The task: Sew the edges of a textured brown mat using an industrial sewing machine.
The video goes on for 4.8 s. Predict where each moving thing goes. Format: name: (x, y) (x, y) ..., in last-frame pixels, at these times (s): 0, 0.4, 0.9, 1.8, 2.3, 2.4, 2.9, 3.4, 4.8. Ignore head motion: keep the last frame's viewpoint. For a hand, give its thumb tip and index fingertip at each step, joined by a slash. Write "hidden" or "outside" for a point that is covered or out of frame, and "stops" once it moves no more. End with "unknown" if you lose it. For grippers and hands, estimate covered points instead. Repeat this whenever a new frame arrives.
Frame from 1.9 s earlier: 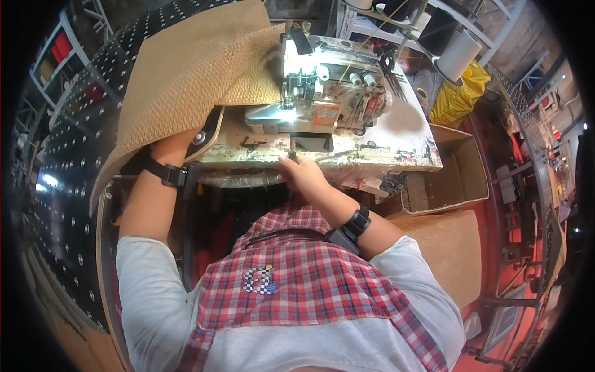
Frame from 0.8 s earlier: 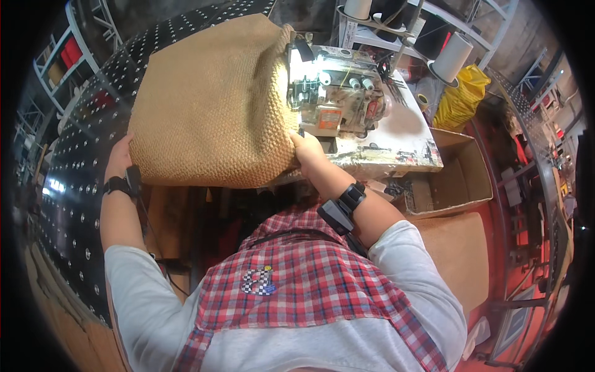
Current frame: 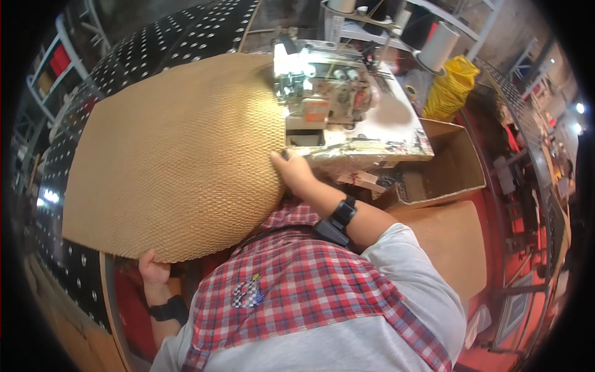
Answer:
textured brown mat: (181, 153) (190, 144) (181, 127) (172, 90) (178, 158) (180, 161) (187, 149) (180, 147) (177, 140)
small dark thread snips: (285, 154) (284, 162) (284, 155) (291, 156) (275, 139) (284, 144) hidden hidden (286, 152)
left hand: (148, 254)/(154, 232) (145, 232)/(154, 210) (167, 177)/(164, 167) (184, 106)/(172, 96) (225, 222)/(221, 203) (205, 237)/(199, 220) (98, 192)/(89, 193) (106, 234)/(114, 222) (167, 225)/(169, 211)
right hand: (272, 154)/(273, 156) (272, 162)/(274, 165) (273, 154)/(274, 159) (280, 156)/(283, 164) (263, 142)/(258, 145) (270, 144)/(263, 145) (277, 140)/(273, 143) (276, 136)/(270, 140) (273, 155)/(280, 156)

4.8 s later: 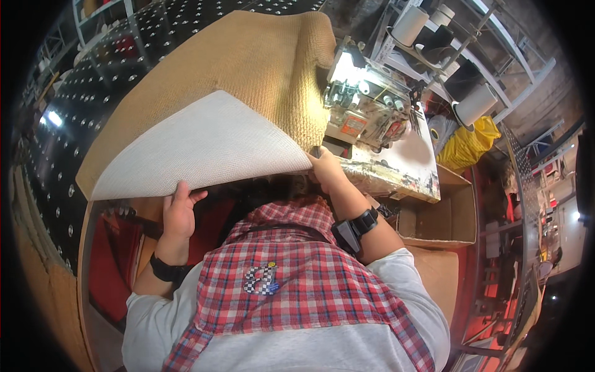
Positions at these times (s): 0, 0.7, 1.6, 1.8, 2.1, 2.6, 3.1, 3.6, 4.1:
textured brown mat: (218, 102) (226, 119) (253, 73) (258, 63) (260, 52) (265, 41) stops
small dark thread snips: (316, 153) (312, 167) (321, 160) (337, 160) (349, 160) (354, 161) (324, 133) (309, 89) (313, 91)
left hand: (179, 182)/(185, 169) (135, 169)/(152, 152) (173, 92)/(179, 88) (187, 76)/(192, 74) (198, 64)/(200, 62) (203, 61)/(203, 56) (293, 92)/(308, 85) (306, 78)/(313, 73) (308, 78)/(315, 73)
right hand: (304, 151)/(308, 155) (298, 168)/(297, 165) (312, 157)/(309, 165) (328, 155)/(323, 163) (341, 154)/(334, 159) (346, 156)/(342, 161) (329, 116)/(321, 118) (316, 84)/(305, 91) (317, 86)/(309, 89)

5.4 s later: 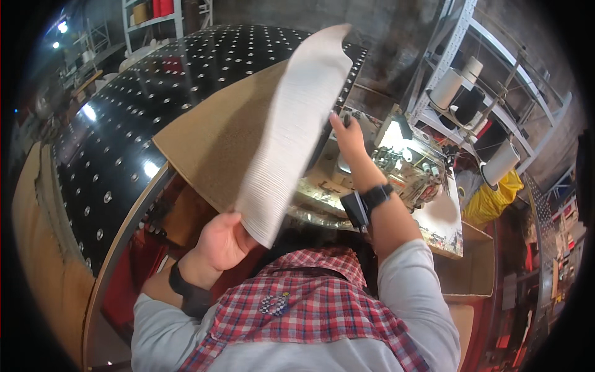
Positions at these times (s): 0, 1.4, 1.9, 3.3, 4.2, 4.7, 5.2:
textured brown mat: (260, 139) (445, 238) (428, 346) (447, 328) stops
textured brown mat: (51, 265) hidden hidden hidden hidden (89, 208) (213, 208)
small dark thread snips: (347, 120) (558, 216) hidden hidden hidden hidden (340, 186)
left hand: (235, 205)/(252, 192) outside/(399, 356) (426, 311)/(427, 306) (362, 226)/(365, 221) unknown
right hand: (333, 119)/(340, 124) (555, 219)/(565, 202) outside (433, 360)/(425, 358) (364, 258)/(368, 257) (333, 229)/(329, 233) (330, 183)/(324, 183)

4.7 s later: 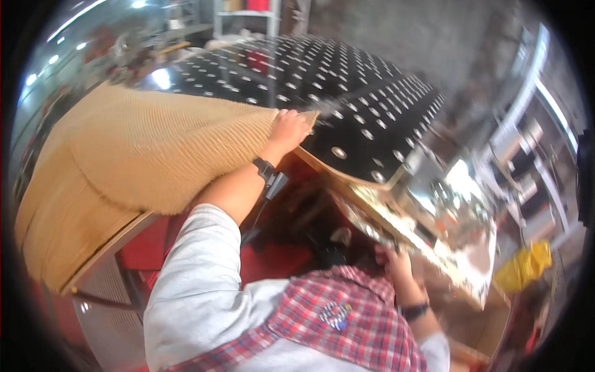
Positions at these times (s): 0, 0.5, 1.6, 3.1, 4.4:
textured brown mat: (163, 149) (295, 193) (333, 196) (353, 184) (356, 136)
small dark thread snips: hidden (406, 207) (410, 233) (406, 237) (417, 228)
left hand: (308, 132)/(305, 130) (361, 250)/(360, 250) (233, 165)/(244, 168) (357, 243)/(366, 223) (381, 170)/(381, 159)
right hand: (389, 245)/(383, 248) (399, 202)/(393, 201) (406, 227)/(401, 228) (403, 232)/(400, 235) (414, 221)/(405, 226)

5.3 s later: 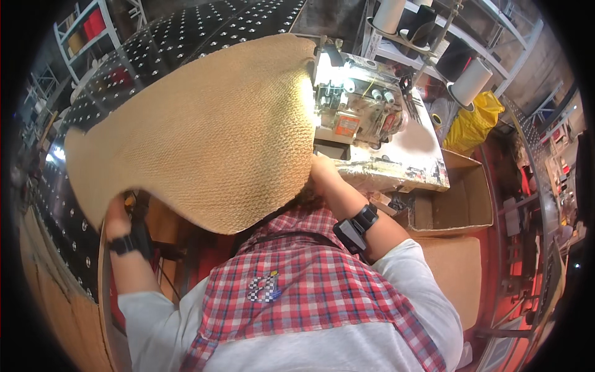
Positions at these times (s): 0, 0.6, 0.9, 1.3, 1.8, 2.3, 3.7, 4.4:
textured brown mat: (209, 139) (209, 131) (201, 144) (206, 142) (204, 142) (213, 161) (231, 100) (225, 73)
small dark thread snips: (314, 146) (317, 143) (311, 148) (311, 165) (307, 192) (304, 195) (318, 177) (319, 175)
left hand: (117, 169)/(107, 165) (104, 206)/(108, 196) (106, 243)/(112, 233) (124, 248)/(127, 234) (122, 252)/(133, 215) (152, 232)/(166, 198) (217, 140)/(206, 121) (232, 91)/(230, 76)
right hand: (300, 153)/(297, 160) (307, 140)/(298, 143) (301, 145)/(294, 149) (295, 171)/(301, 170) (292, 205)/(296, 190) (288, 201)/(292, 193) (309, 172)/(309, 183) (309, 171)/(311, 182)

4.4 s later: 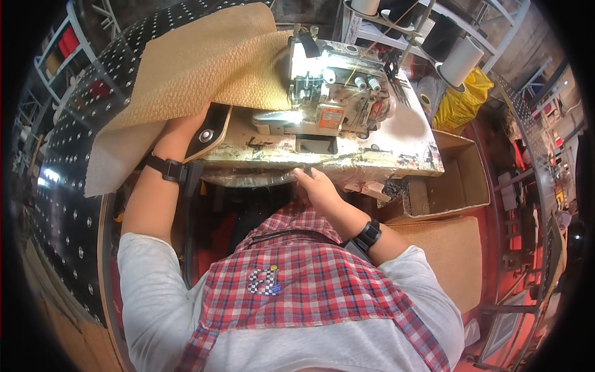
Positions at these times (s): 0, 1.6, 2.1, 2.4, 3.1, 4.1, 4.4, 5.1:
textured brown mat: (200, 74) (199, 136) (184, 158) (186, 148) (186, 107) (175, 110) (189, 155) (199, 129)
small dark thread snips: (308, 173) (301, 135) (300, 149) (296, 158) (301, 157) (292, 145) (303, 145) (298, 139)
left hand: (209, 93)/(206, 77) (124, 160)/(130, 155) (139, 244)/(148, 224) (158, 223)/(157, 197) (187, 143)/(178, 129) (222, 140)/(211, 119) (192, 232)/(203, 218) (95, 175)/(87, 184)
right hand: (297, 170)/(300, 181) (290, 131)/(284, 136) (288, 146)/(285, 150) (284, 158)/(284, 159) (290, 154)/(291, 165) (282, 141)/(278, 151) (287, 145)/(280, 144) (287, 136)/(281, 141)

